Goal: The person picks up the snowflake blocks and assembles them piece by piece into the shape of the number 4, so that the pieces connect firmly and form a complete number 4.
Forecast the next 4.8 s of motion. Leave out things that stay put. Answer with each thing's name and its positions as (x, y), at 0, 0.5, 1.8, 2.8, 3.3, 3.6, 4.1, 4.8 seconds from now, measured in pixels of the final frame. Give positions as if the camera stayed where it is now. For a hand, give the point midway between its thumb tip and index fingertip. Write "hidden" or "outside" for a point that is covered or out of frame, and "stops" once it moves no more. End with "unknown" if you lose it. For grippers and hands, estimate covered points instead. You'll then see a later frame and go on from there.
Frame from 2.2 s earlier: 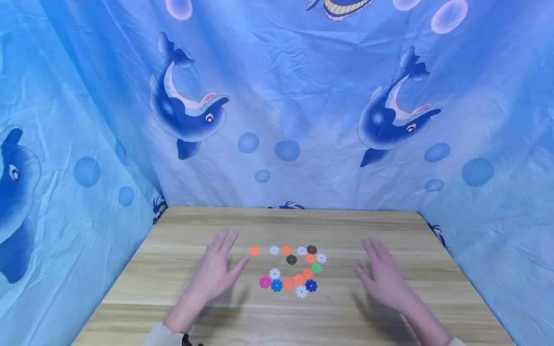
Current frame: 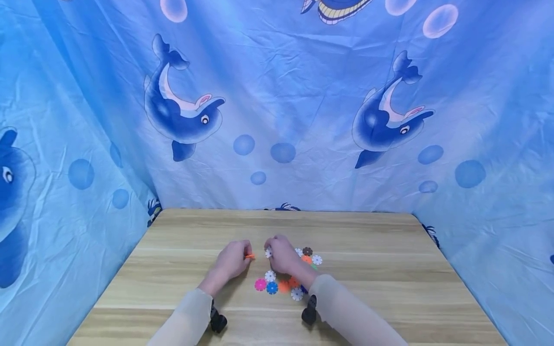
orange snowflake block: (250, 257) (257, 239) (275, 239) (268, 232) (275, 237) (272, 238) (268, 234) (269, 226)
white snowflake block: (268, 253) (271, 241) (283, 240) (278, 232) (285, 237) (283, 238) (278, 234) (278, 226)
orange snowflake block: (282, 251) (282, 251) (282, 251) (282, 251) (280, 249) (280, 250) (286, 244) (294, 222)
left hand: (246, 260) (254, 244) (272, 243) (264, 239) (272, 242) (269, 243) (265, 238) (264, 231)
right hand: (263, 257) (265, 243) (278, 239) (282, 243) (271, 252) (275, 253) (277, 248) (291, 224)

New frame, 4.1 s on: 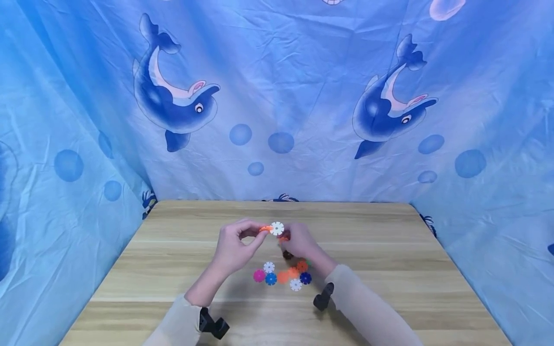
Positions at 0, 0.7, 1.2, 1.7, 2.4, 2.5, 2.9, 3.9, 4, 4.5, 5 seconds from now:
orange snowflake block: (266, 229) (267, 220) (269, 223) (270, 224) (268, 221) (268, 221) (268, 221) (269, 222) (268, 222) (267, 214) (265, 213)
white snowflake block: (277, 229) (277, 221) (279, 224) (281, 226) (278, 221) (278, 221) (279, 221) (280, 223) (279, 223) (277, 215) (276, 214)
orange snowflake block: (284, 237) (294, 216) (290, 221) (290, 223) (289, 218) (288, 217) (289, 217) (291, 221) (290, 221) (288, 212) (286, 211)
white snowflake block: hidden (295, 242) (295, 242) (295, 242) (295, 242) (295, 242) (295, 242) (293, 243) (293, 240) (299, 208) (297, 210)
left hand: (263, 233) (262, 225) (266, 227) (267, 228) (265, 225) (265, 225) (265, 225) (267, 227) (266, 226) (264, 219) (263, 216)
right hand: (275, 242) (290, 218) (284, 224) (284, 226) (292, 220) (295, 224) (295, 237) (288, 246) (287, 243) (296, 212) (299, 215)

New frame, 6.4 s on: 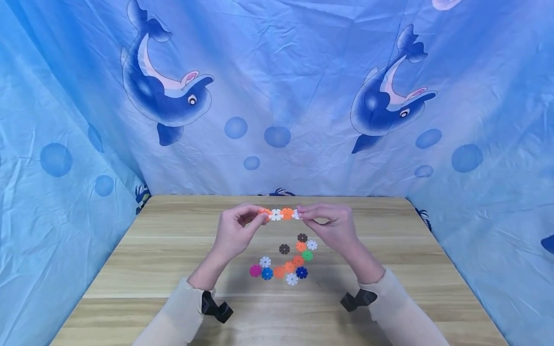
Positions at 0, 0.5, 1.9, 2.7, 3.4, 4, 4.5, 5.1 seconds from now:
orange snowflake block: (265, 212) (265, 213) (251, 214) (247, 212) (249, 209) (253, 211) stops
white snowflake block: (276, 214) (276, 213) (260, 217) (256, 215) (257, 211) (262, 213) stops
orange snowflake block: (287, 213) (286, 211) (273, 214) (270, 212) (270, 207) (275, 209) stops
white snowflake block: (296, 213) (296, 211) (283, 215) (278, 212) (279, 208) (284, 210) stops
orange snowflake block: (301, 246) (301, 246) (299, 246) (300, 232) (302, 206) (298, 209) stops
right hand: (296, 220) (295, 216) (297, 248) (294, 234) (301, 207) (297, 210) stops

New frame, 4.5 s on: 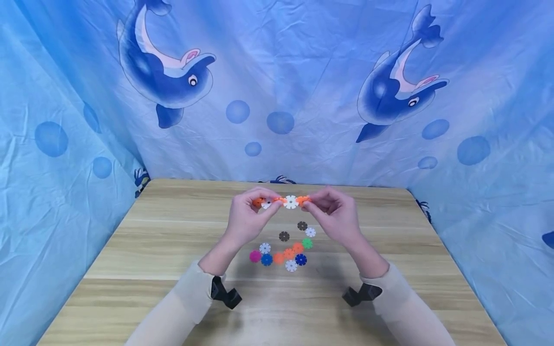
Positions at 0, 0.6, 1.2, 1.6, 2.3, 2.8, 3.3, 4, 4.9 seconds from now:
white snowflake block: (310, 232) (310, 232) (310, 232) (310, 232) (310, 232) (310, 233) (314, 233) (317, 205) (309, 207)
right hand: (302, 203) (300, 204) (311, 201) (313, 207) (309, 226) (305, 235) (306, 236) (312, 204) (304, 202)

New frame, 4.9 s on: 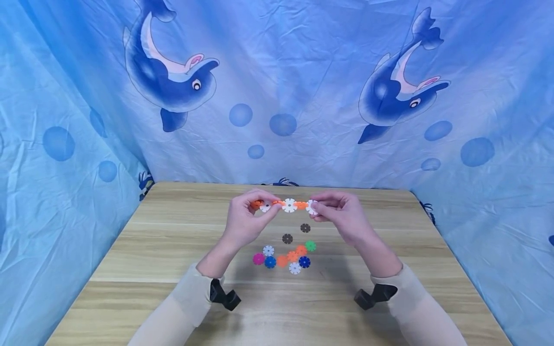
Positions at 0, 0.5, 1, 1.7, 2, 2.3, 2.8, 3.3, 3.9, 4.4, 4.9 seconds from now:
orange snowflake block: (257, 205) (257, 205) (251, 198) (246, 198) (249, 199) (249, 200) (247, 205) (245, 206) (244, 198) stops
white snowflake block: (265, 208) (267, 208) (260, 201) (256, 201) (258, 202) (258, 203) (255, 208) (254, 209) (253, 201) stops
orange snowflake block: (279, 204) (281, 204) (274, 196) (270, 195) (271, 197) (272, 197) (270, 203) (269, 204) (268, 195) stops
white snowflake block: (289, 206) (290, 206) (284, 197) (280, 197) (282, 199) (283, 200) (281, 205) (280, 206) (279, 197) stops
orange snowflake block: (301, 206) (301, 207) (296, 196) (292, 196) (294, 198) (295, 199) (293, 205) (292, 206) (291, 196) stops
white snowflake block: (312, 207) (311, 209) (307, 196) (304, 197) (306, 199) (307, 201) (304, 208) (303, 209) (302, 197) stops
orange snowflake block: (301, 250) (301, 250) (301, 250) (301, 250) (301, 250) (302, 249) (299, 254) (306, 248) (322, 199) (318, 196) (316, 200)
left hand: (275, 205) (277, 206) (270, 197) (266, 197) (268, 199) (269, 199) (267, 205) (266, 206) (264, 198) stops
right hand: (307, 203) (306, 204) (308, 205) (298, 243) (296, 247) (298, 248) (297, 253) (300, 252) (317, 203) (317, 198) (314, 201)

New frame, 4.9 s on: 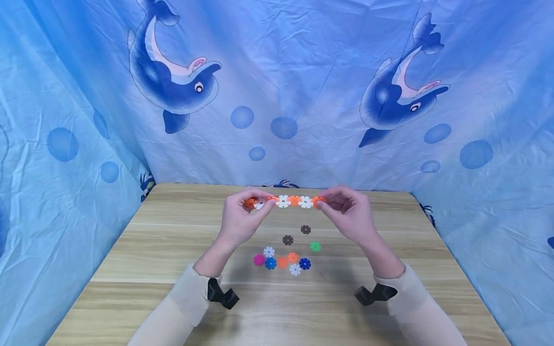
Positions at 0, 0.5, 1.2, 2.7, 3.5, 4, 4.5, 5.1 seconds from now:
orange snowflake block: (250, 203) (250, 204) (249, 203) (271, 208) (271, 201) stops
white snowflake block: (259, 205) (258, 207) (258, 206) (281, 204) (280, 198) stops
orange snowflake block: (273, 199) (273, 202) (273, 201) (288, 198) (287, 190) stops
white snowflake block: (283, 201) (283, 204) (282, 203) (298, 193) (295, 184) stops
orange snowflake block: (294, 201) (295, 203) (295, 202) (306, 186) (303, 176) stops
white snowflake block: (306, 202) (305, 206) (306, 203) (318, 182) (315, 172) stops
orange snowflake block: (318, 202) (316, 206) (317, 203) (329, 176) (326, 164) stops
right hand: (315, 203) (314, 208) (316, 204) (325, 175) (329, 169) (323, 188) (310, 211) (299, 232)

